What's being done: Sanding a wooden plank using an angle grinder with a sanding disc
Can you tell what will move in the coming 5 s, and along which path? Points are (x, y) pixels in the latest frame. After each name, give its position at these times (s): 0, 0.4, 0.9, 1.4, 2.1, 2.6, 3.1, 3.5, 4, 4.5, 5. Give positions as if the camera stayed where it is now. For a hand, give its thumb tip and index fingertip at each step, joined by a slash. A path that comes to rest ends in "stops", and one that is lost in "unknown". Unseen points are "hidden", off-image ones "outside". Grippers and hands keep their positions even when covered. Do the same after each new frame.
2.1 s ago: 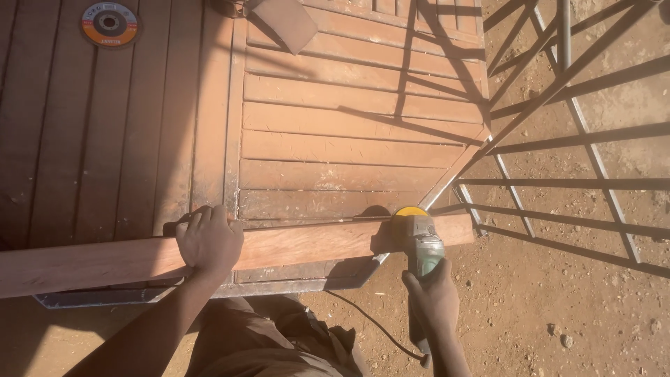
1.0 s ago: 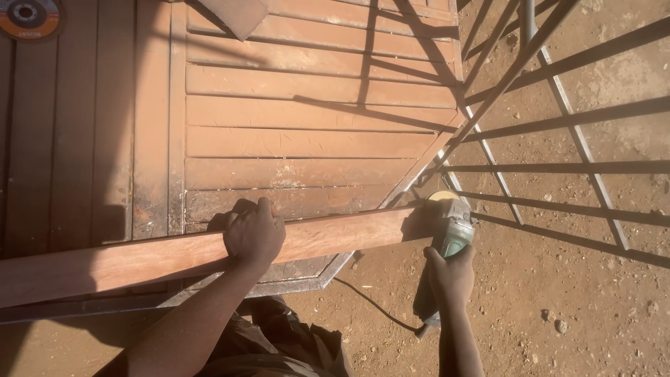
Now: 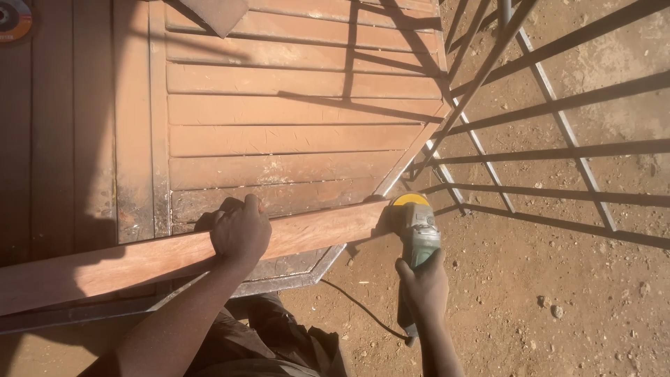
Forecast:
green angle grinder with yellow disc: (421, 243) (450, 256) (351, 272) (401, 255) (388, 262) (387, 276) (283, 265) (433, 234) (389, 248) (395, 245) (437, 289)
long wooden plank: (209, 248) (211, 250) (212, 249) (199, 250) (181, 253) (169, 256) (157, 260) (172, 257) (193, 255) (191, 257) (158, 259)
left hand: (253, 214)/(257, 215) (253, 214)/(256, 216) (251, 213)/(253, 216) (248, 215)/(248, 221) (228, 216)/(229, 214) (197, 222)/(196, 233) (173, 225)/(176, 238) (174, 226)/(177, 237) (175, 228)/(179, 233) (173, 229)/(177, 235) (176, 280)/(171, 229)
right hand: (402, 264)/(426, 262) (424, 271)/(447, 272) (348, 302)/(370, 283) (381, 278)/(405, 272) (365, 287)/(390, 284) (362, 294)/(390, 293) (282, 297)/(304, 275) (410, 252)/(437, 248) (366, 271)/(392, 265) (378, 268)/(403, 259) (418, 298)/(420, 287)

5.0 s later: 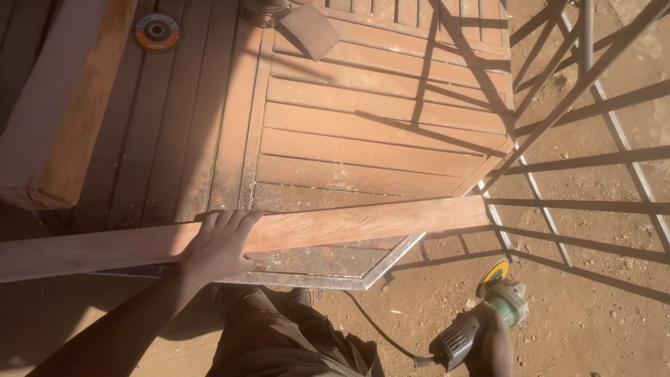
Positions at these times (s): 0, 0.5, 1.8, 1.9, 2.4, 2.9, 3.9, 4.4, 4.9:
green angle grinder with yellow disc: (492, 312) (471, 330) (244, 345) (225, 353) outside outside outside outside outside
long wooden plank: (241, 236) (254, 248) (127, 258) (112, 259) (94, 275) (84, 282) outside stops
thick wooden beam: (65, 89) (65, 89) (65, 89) (65, 89) (65, 89) (65, 89) (70, 43) (102, 40) outside
left hand: (249, 258)/(255, 212) (262, 272)/(266, 226) (100, 264)/(109, 233) (102, 271)/(108, 237) (64, 308)/(43, 278) (31, 296)/(17, 263) outside/(25, 171) outside outside
right hand: (471, 318)/(474, 308) (456, 327)/(453, 330) (240, 341)/(245, 323) (221, 354)/(225, 337) outside outside outside unknown

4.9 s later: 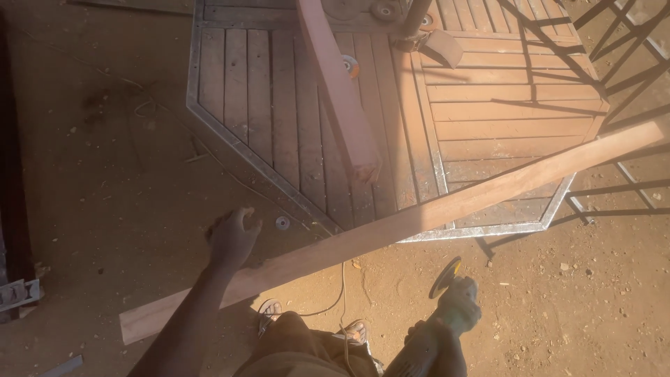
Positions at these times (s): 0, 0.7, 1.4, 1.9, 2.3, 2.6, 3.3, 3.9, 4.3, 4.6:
green angle grinder with yellow disc: (451, 312) (357, 282) (331, 271) (285, 277) (145, 307) (228, 287) (157, 283) (194, 288) (152, 302) (128, 317)
long wooden plank: (393, 229) (384, 218) (379, 218) (343, 226) (322, 226) (330, 223) (311, 223) (310, 225) (310, 225) (320, 225)
left hand: (260, 219)/(253, 211) (147, 278)/(145, 289) (148, 267)/(167, 272) (115, 272)/(167, 268) (102, 271)/(162, 270) (111, 266)/(169, 269) (110, 265)/(164, 270) (110, 263)/(166, 268) (109, 262)/(166, 270) (116, 262)/(169, 270)
right hand: (429, 326)/(437, 330) (337, 301)/(346, 301) (311, 291)/(326, 287) (265, 290)/(294, 286) (141, 342)/(170, 322) (210, 314)/(238, 308) (139, 320)/(169, 303) (171, 316)/(201, 307) (138, 339)/(166, 323) (107, 342)/(149, 336)

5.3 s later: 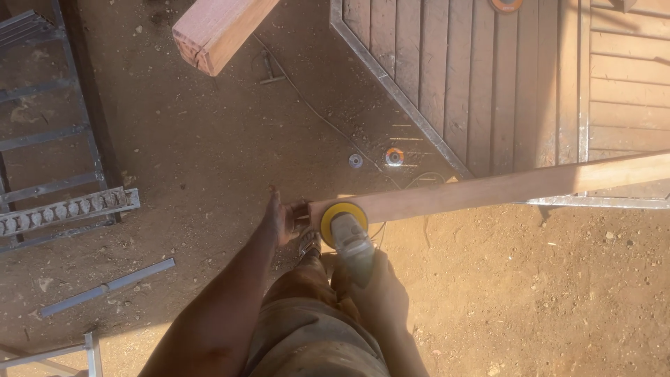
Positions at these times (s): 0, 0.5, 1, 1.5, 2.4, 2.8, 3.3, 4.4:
green angle grinder with yellow disc: (354, 249) (439, 241) (434, 235) (397, 235) (406, 224) (528, 213) (581, 208) (400, 216)
long wooden plank: (529, 185) (535, 183) (536, 183) (540, 186) (555, 183) (566, 183) (562, 186) (521, 194)
left hand: (268, 187)/(313, 204) (272, 187)/(313, 204) (311, 184)/(302, 199) (304, 220)/(304, 214) (304, 193)/(306, 206) (382, 217)/(357, 195) (414, 223)/(390, 200) (266, 214)/(309, 210)
right hand: (347, 271)/(372, 271) (420, 265)/(442, 265) (423, 259)/(443, 255) (397, 264)/(414, 252) (409, 252)/(422, 238) (520, 234)/(537, 227) (577, 230)/(585, 218) (408, 244)/(419, 224)

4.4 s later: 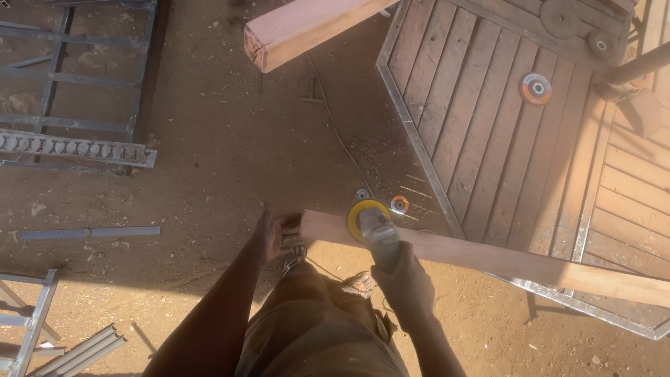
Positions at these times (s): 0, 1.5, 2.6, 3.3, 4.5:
green angle grinder with yellow disc: (381, 241) (510, 274) (495, 288) (446, 276) (454, 276)
long wooden plank: (502, 262) (539, 262) (535, 263) (533, 267) (540, 265)
left hand: (261, 201)/(301, 214) (363, 242)/(354, 202) (365, 241)/(351, 202) (332, 171)/(330, 212) (314, 200)/(306, 212)
right hand: (380, 269)/(397, 255) (510, 306)/(520, 293) (495, 319)/(505, 309) (435, 303)/(459, 291) (446, 305)/(460, 300)

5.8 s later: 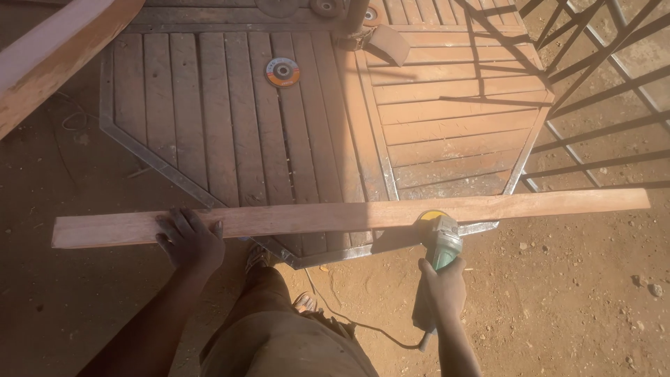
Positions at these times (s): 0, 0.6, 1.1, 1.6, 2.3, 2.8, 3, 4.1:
green angle grinder with yellow disc: (443, 253) (374, 236) (372, 223) (433, 225) (350, 234) (396, 235) (312, 230) (496, 223)
long wooden plank: (356, 217) (354, 217) (345, 218) (346, 220) (352, 216) (347, 217) (337, 218) (374, 218)
left hand: (219, 223)/(181, 207) (264, 235)/(227, 199) (253, 240)/(232, 212) (229, 231)/(231, 213) (229, 232)/(231, 214) (233, 209)/(232, 212) (233, 235)/(234, 214) (312, 242)/(305, 207)
right hand: (422, 261)/(444, 267) (371, 257)/(369, 244) (371, 247)/(374, 232) (419, 241)/(439, 239) (356, 264)/(362, 256) (383, 254)/(400, 253) (314, 260)/(315, 248) (480, 234)/(499, 240)

